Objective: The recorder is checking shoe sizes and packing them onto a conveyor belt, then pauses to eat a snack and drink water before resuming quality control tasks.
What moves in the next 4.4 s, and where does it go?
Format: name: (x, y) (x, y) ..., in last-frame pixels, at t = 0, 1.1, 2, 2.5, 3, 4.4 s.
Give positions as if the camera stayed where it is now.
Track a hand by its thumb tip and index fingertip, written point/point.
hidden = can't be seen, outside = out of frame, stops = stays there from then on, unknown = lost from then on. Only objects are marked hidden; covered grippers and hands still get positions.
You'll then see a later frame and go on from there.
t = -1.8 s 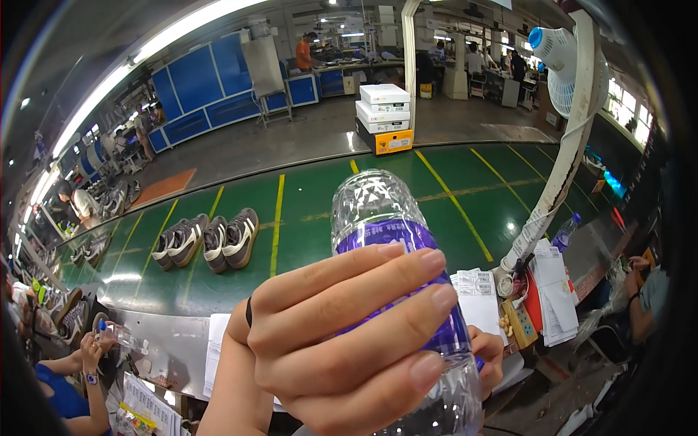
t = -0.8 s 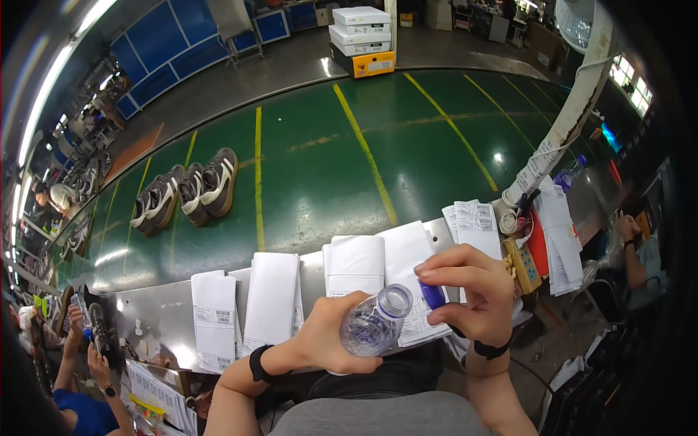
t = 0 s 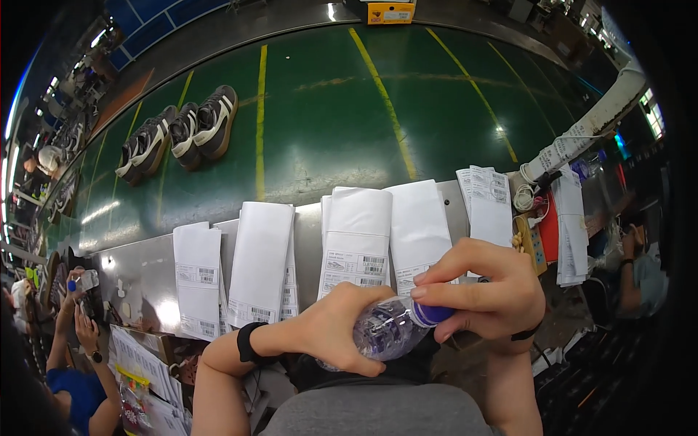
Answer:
clear water bottle with purple label: (380, 330) (353, 327) (113, 298) (131, 302) (122, 299) (122, 299)
purple bottle cap: (433, 311) hidden (84, 294) (92, 305) (86, 304) (86, 304)
gray sneaker with white stripes: (216, 122) (216, 122) (216, 122) (216, 122) (216, 122) (273, 138)
left hand: (381, 361)/(392, 314) (352, 351)/(349, 303) (137, 287)/(115, 282) (140, 302)/(117, 308) (241, 199)/(227, 178) (311, 220)/(294, 215)
right hand: (430, 333)/(421, 295) (378, 321)/(402, 315) (407, 260)/(410, 257) (378, 298)/(383, 292) (397, 287)/(404, 282) (293, 140)/(293, 142)

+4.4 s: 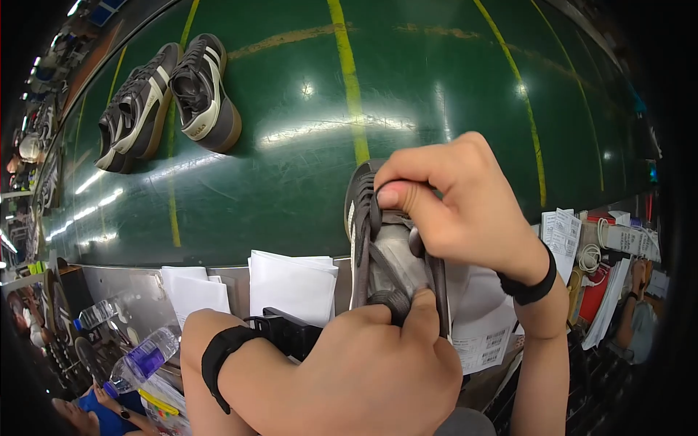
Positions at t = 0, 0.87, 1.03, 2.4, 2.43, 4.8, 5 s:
gray sneaker with white stripes: (395, 251) (384, 94) (384, 91) (371, 72) (397, 76) stops
gray sneaker with white stripes: (205, 93) (208, 87) (211, 86) (234, 111) (240, 117) (315, 112) (315, 112)
left hand: (428, 372)/(405, 363) (228, 112)/(198, 91) (232, 120)/(212, 117) (271, 181)/(243, 174) (277, 190)/(248, 183) (444, 352)/(471, 317) (445, 344)/(479, 314)
right hand: (397, 189)/(396, 192) (394, 87)/(389, 58) (384, 84)/(389, 47) (338, 89)/(316, 64) (315, 108)/(296, 76) (483, 343)/(486, 326) (481, 352)/(485, 333)

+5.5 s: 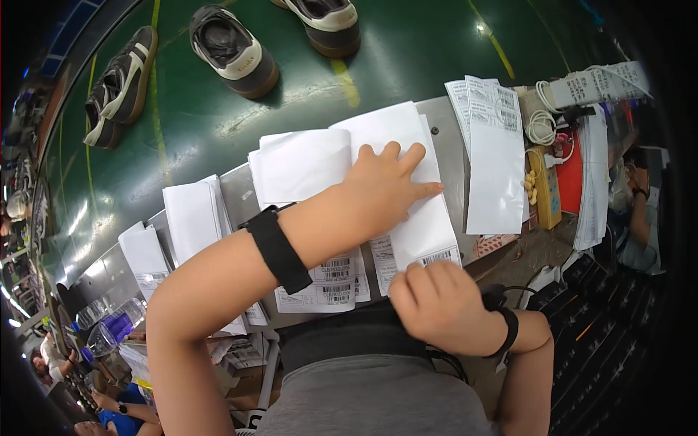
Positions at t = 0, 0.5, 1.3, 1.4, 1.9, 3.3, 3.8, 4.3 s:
gray sneaker with white stripes: (129, 76) (129, 76) (129, 76) (140, 68) (182, 125) (242, 51) (295, 36) (295, 36)
gray sneaker with white stripes: (101, 111) (101, 111) (101, 111) (101, 111) (101, 111) (107, 101) (121, 172) (118, 123)
white barcode label: (434, 259) (420, 130) outside stops
left hand: (401, 214)/(435, 188) (403, 202)/(419, 182) (161, 100)/(132, 71) (146, 110)/(127, 92) (200, 199)/(174, 191) (138, 126)/(128, 125) (148, 279)/(137, 269) (146, 179)/(139, 163)
right hand: (410, 291)/(410, 282) (422, 148)/(429, 131) outside outside (180, 136)/(175, 93) (157, 67)/(155, 55) (148, 135)/(148, 132) (294, 106)/(285, 61)

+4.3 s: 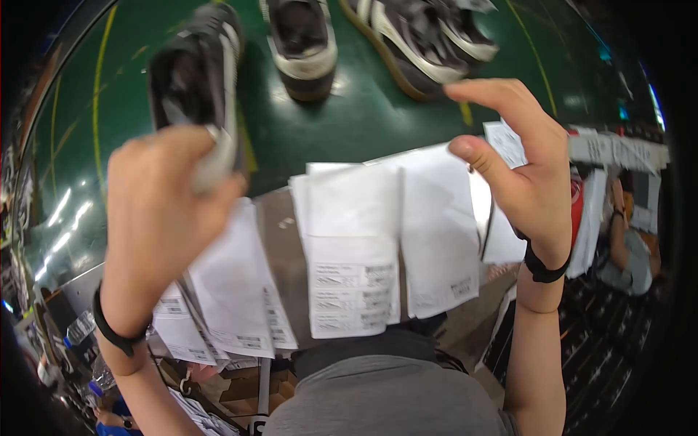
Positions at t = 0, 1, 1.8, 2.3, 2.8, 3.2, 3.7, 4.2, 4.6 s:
gray sneaker with white stripes: (200, 98) (291, 47) stops
stack of white barcode label sheets: (438, 229) (438, 229) (438, 229) (438, 229) (438, 229) (438, 229) (425, 249) (471, 249) (529, 236)
white barcode label: hidden (445, 295) (442, 285) (446, 313) (375, 17) (353, 5) stops
left hand: (221, 186)/(214, 163) (432, 278)/(449, 260) (421, 251)/(457, 246) (419, 258)/(462, 247) (397, 225)/(411, 176) (437, 268)/(406, 204) (403, 268)/(395, 227) (450, 381)/(472, 270) (501, 300)/(489, 185)
right hand: (457, 152)/(456, 104) (463, 269)/(471, 257) (470, 280)/(476, 275) (457, 335)/(460, 333) (403, 16)/(426, 4) (461, 152)/(477, 144) (426, 304)/(450, 255) (459, 314)/(503, 235) (463, 334)/(547, 266)

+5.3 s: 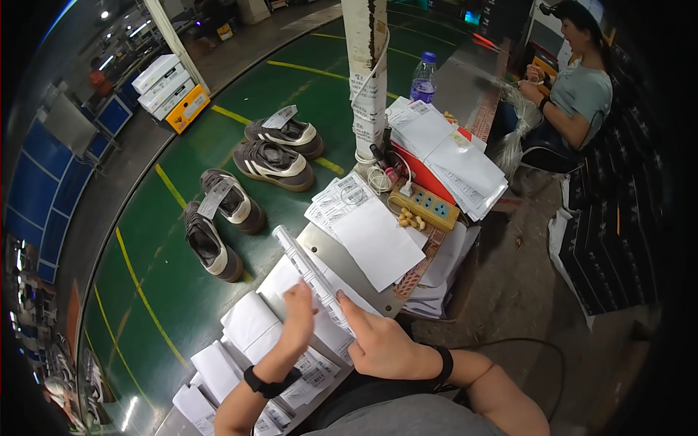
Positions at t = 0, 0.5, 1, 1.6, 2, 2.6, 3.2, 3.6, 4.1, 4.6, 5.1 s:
stack of white barcode label sheets: (316, 283) (327, 306) stops
peanut: hidden hidden (425, 236) (376, 301) (375, 267) (502, 262) (485, 288) (475, 245) (493, 289) (470, 271) (468, 273)
left hand: (294, 282)/(309, 281) (303, 319)/(286, 304) (387, 322)/(384, 293) (379, 304)/(382, 303) (376, 270)/(374, 263) (494, 277)/(499, 259) (477, 299)/(474, 296) (466, 242)/(477, 253) (489, 300)/(494, 283) (465, 268)/(477, 272) (463, 267)/(471, 273)
right hand: (353, 342)/(343, 296) (426, 222)/(435, 224) (427, 244)/(429, 238) (490, 198)/(485, 179) (478, 124)/(473, 119) (504, 266)/(491, 242) (491, 296)/(487, 272) (477, 253)/(477, 242) (493, 295)/(488, 269) (472, 279)/(475, 261) (487, 270)/(483, 262)

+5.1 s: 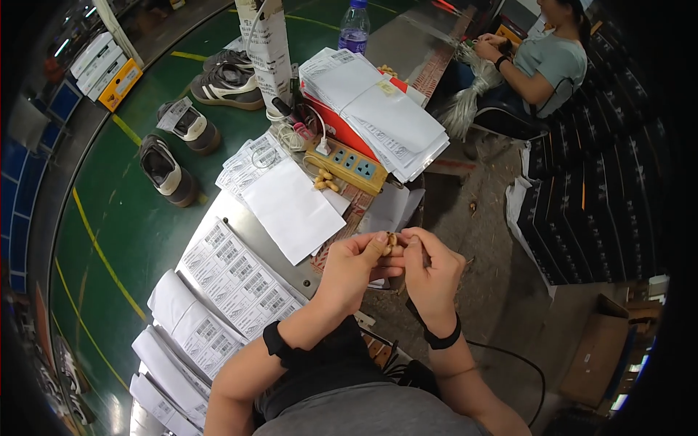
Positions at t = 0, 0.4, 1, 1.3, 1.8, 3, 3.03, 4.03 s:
peanut: (390, 242) (392, 253) (395, 271) (382, 258) (328, 265) (388, 258) (389, 258) (395, 255)
left hand: (384, 234)/(397, 241) (385, 242)/(397, 250) (389, 282)/(393, 265) (372, 267)/(375, 254) (325, 269)/(331, 263) (395, 260)/(399, 267) (395, 261)/(399, 269) (389, 259)/(399, 271)
right hand: (413, 239)/(409, 229) (405, 244)/(402, 235) (410, 249)/(385, 243) (415, 250)/(388, 245) (531, 393)/(404, 371) (400, 269)/(395, 253) (400, 270)/(395, 255) (401, 263)/(400, 250)

